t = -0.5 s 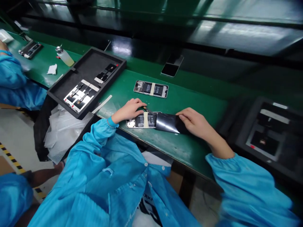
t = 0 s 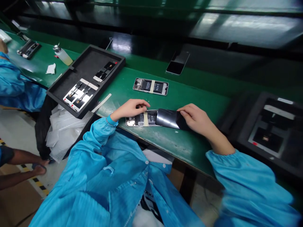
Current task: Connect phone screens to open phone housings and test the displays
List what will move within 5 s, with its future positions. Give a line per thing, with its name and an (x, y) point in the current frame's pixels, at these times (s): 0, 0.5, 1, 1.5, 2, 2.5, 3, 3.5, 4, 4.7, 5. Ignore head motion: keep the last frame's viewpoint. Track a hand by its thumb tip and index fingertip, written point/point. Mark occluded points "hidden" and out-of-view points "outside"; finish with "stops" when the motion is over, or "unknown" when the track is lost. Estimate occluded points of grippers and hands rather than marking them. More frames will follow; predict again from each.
left hand: (145, 109)/(149, 107) (143, 112)/(144, 112) (131, 116)/(134, 113) (129, 123)/(135, 117) (130, 122)/(135, 118) (130, 122)/(135, 117) (130, 122)/(136, 117) (138, 126)/(146, 112) stops
right hand: (181, 111)/(175, 113) (159, 115)/(158, 107) (143, 119)/(138, 116) (143, 119)/(138, 118) (142, 119)/(139, 117) (143, 118)/(138, 118) (144, 118)/(139, 116) (174, 129)/(183, 105) (172, 129)/(186, 99) (197, 115)/(192, 106) (217, 109)/(202, 102)

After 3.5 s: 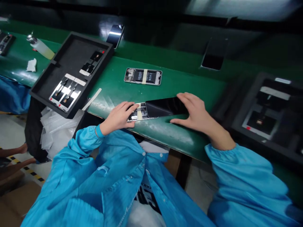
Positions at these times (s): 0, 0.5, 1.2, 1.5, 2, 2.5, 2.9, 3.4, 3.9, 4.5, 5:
right hand: (169, 120)/(176, 94) (167, 120)/(180, 88) (191, 103)/(186, 95) (211, 96)/(196, 89) (211, 95)/(192, 91) (210, 95)/(193, 91) (208, 95)/(193, 92) (207, 95)/(192, 92) (198, 98)/(189, 92) (197, 97)/(190, 92) (188, 100)/(183, 92)

